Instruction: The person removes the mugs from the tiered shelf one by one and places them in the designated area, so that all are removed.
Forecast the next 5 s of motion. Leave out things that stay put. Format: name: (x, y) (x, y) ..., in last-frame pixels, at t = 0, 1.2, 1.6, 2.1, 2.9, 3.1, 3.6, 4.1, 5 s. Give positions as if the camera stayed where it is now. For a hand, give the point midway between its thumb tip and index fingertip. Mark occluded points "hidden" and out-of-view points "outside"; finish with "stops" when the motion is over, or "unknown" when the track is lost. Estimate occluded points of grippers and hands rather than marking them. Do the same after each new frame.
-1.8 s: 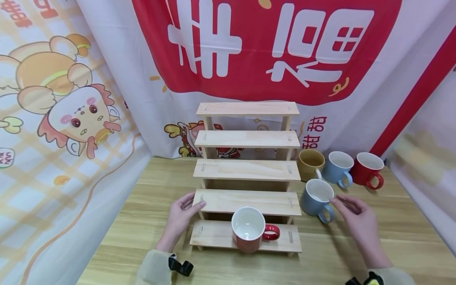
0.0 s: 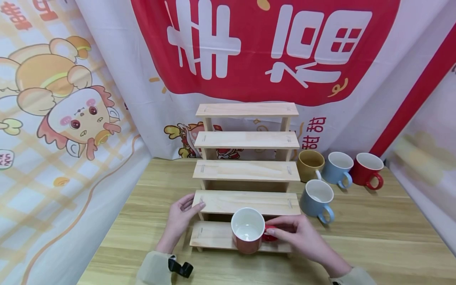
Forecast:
red mug with white interior: (249, 230) (248, 230) (250, 231) (265, 214) (332, 176) (349, 171) (367, 172) (360, 191) (348, 197)
right hand: (263, 228) (264, 230) (265, 230) (285, 216) (351, 186) (367, 182) (382, 181) (373, 200) (353, 206)

